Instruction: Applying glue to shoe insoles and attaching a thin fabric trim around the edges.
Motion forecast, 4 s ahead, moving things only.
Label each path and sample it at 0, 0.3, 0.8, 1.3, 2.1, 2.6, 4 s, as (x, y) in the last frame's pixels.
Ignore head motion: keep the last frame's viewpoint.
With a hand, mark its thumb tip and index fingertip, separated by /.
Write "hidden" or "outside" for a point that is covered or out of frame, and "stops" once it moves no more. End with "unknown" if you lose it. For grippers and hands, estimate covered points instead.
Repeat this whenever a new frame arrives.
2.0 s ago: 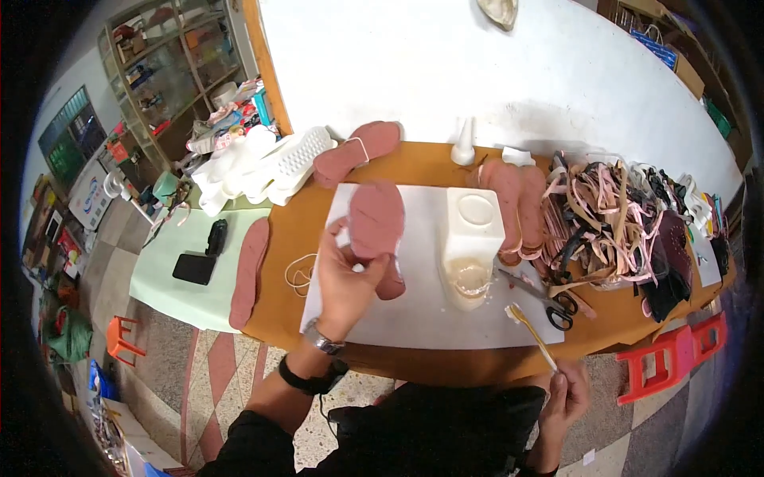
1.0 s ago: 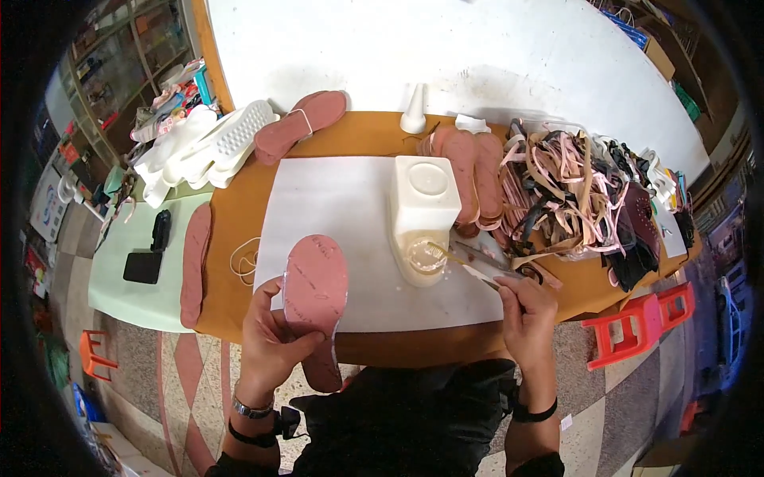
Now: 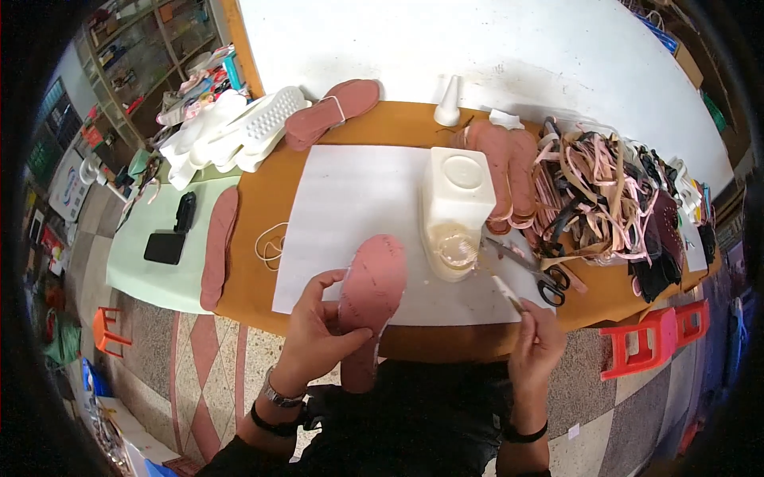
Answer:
pink insole: (369, 308) (383, 318) (391, 330) (389, 328) (375, 332) (383, 337) (390, 329)
yellow glue toothbrush: (509, 295) (470, 303) (472, 287) (483, 288) (479, 307) (475, 306) (471, 301)
left hand: (368, 331)/(344, 274) (379, 342)/(361, 283) (385, 353)/(371, 294) (383, 352)/(370, 293) (373, 349)/(372, 292) (379, 360)/(376, 297) (382, 358)/(371, 296)
right hand: (525, 314)/(524, 304) (522, 335)/(521, 321) (510, 326)/(510, 311) (523, 327)/(522, 315) (521, 337)/(518, 327) stops

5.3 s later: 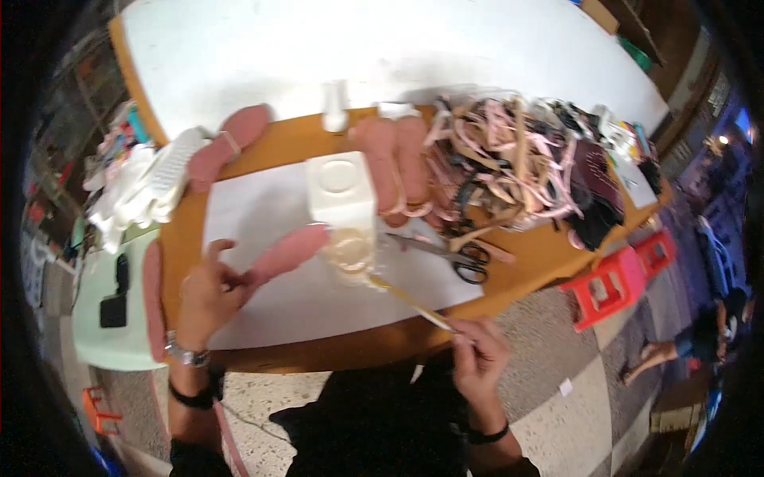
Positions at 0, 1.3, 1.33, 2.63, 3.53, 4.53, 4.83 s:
pink insole: (281, 258) (299, 302) (300, 302) (222, 270) (264, 260) (307, 354) (312, 351)
yellow glue toothbrush: (413, 304) (355, 284) (355, 284) (410, 290) (424, 289) (385, 309) (369, 322)
left hand: (250, 285)/(234, 249) (255, 334)/(223, 283) (255, 334)/(223, 284) (191, 271)/(168, 211) (250, 264)/(220, 207) (298, 355)/(295, 287) (305, 354)/(290, 286)
right hand: (455, 335)/(452, 322) (401, 324)/(395, 311) (405, 322)/(401, 309) (458, 327)/(453, 314) (474, 325)/(472, 313) (447, 324)/(444, 312) (434, 334)/(431, 322)

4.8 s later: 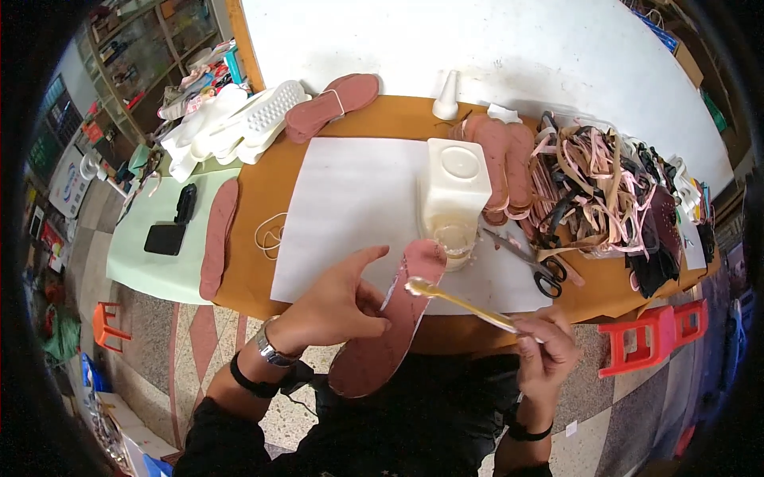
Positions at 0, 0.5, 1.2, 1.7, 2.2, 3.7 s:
pink insole: (392, 324) (389, 332) (389, 330) (385, 327) (371, 297) (372, 256)
yellow glue toothbrush: (466, 306) (465, 295) (480, 288) (482, 287) (514, 271) (491, 258)
left hand: (387, 325)/(384, 255) (384, 336)/(384, 262) (380, 337)/(382, 267) (380, 328)/(383, 263) (367, 302)/(366, 249) (353, 246)/(354, 223)
right hand: (518, 331)/(518, 319) (515, 322)/(515, 310) (525, 324)/(526, 312) (519, 323)/(519, 310) (542, 308)/(542, 298) (638, 217)/(637, 215)

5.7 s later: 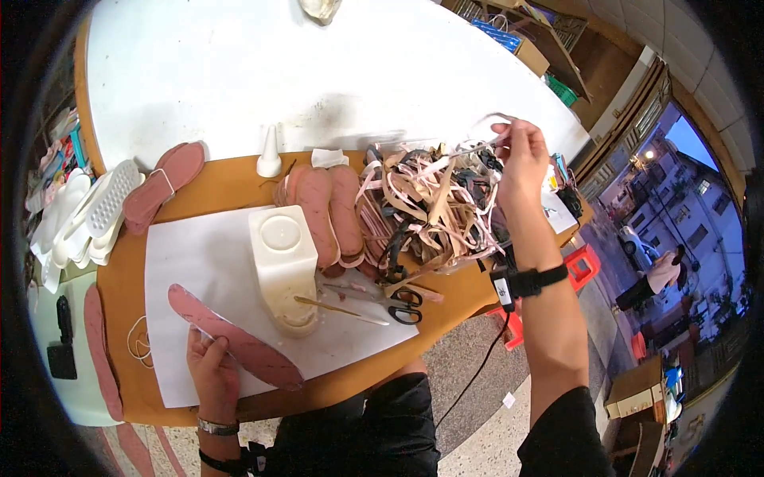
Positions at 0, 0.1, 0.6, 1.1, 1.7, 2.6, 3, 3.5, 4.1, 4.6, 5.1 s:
thin pink fabric trim strip: (492, 134) (484, 164) (497, 279) (461, 278) (458, 279) (463, 283) (465, 281) (505, 295) (419, 370) (348, 362) (330, 349)
right hand: (516, 122)/(510, 126) (534, 134)/(528, 137) (525, 240)/(519, 246) (510, 271)/(504, 274) (486, 282)/(487, 282) (427, 279)/(424, 275) (429, 280)/(428, 278) (531, 284)/(528, 285) (437, 320)/(433, 327) (331, 333)/(333, 327) (309, 332)/(311, 330)

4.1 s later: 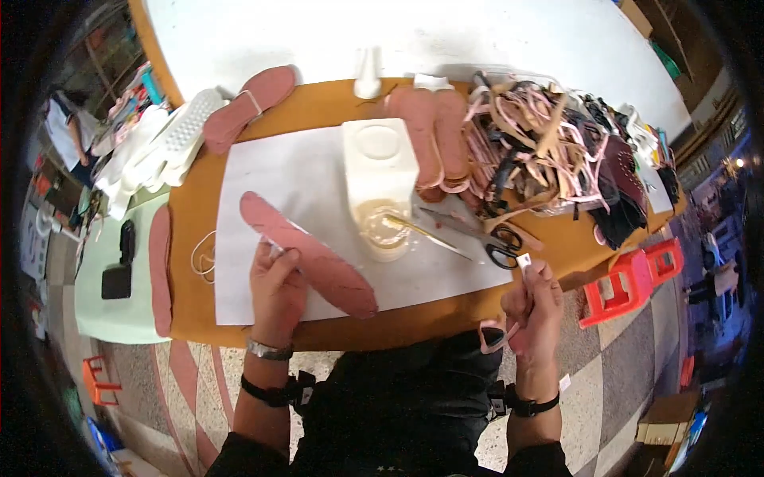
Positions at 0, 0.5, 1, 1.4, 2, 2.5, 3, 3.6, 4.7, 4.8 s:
thin pink fabric trim strip: (504, 322) (430, 297) (413, 280) (399, 263) (381, 255) (374, 254) (370, 257) stops
left hand: (290, 252)/(284, 228) (299, 253)/(286, 221) (304, 256)/(286, 220) stops
right hand: (536, 267)/(530, 274) (418, 261)/(422, 254) (394, 257)/(396, 255) (393, 259)/(386, 255) (386, 256)/(380, 248) (383, 256)/(375, 247) stops

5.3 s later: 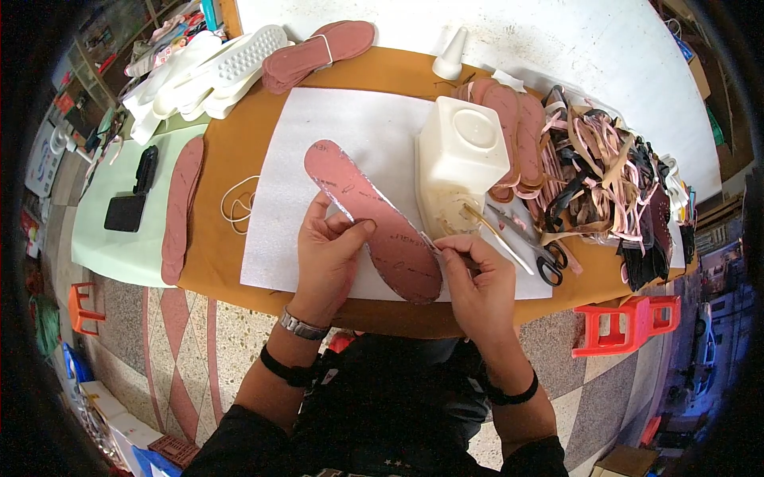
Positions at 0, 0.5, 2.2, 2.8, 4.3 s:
pink insole: (374, 222) (374, 221) (375, 221) (376, 223) (360, 239)
thin pink fabric trim strip: (438, 249) (441, 252) (449, 306) (440, 302) (427, 269)
left hand: (368, 225)/(348, 184) (367, 226)/(348, 183) (370, 227)/(345, 182) (373, 232)/(349, 185) (407, 278)/(422, 264)
right hand: (446, 251)/(441, 247) (448, 249)/(439, 247) (438, 258)/(434, 257) (431, 256)/(435, 254) (428, 272)/(449, 272)

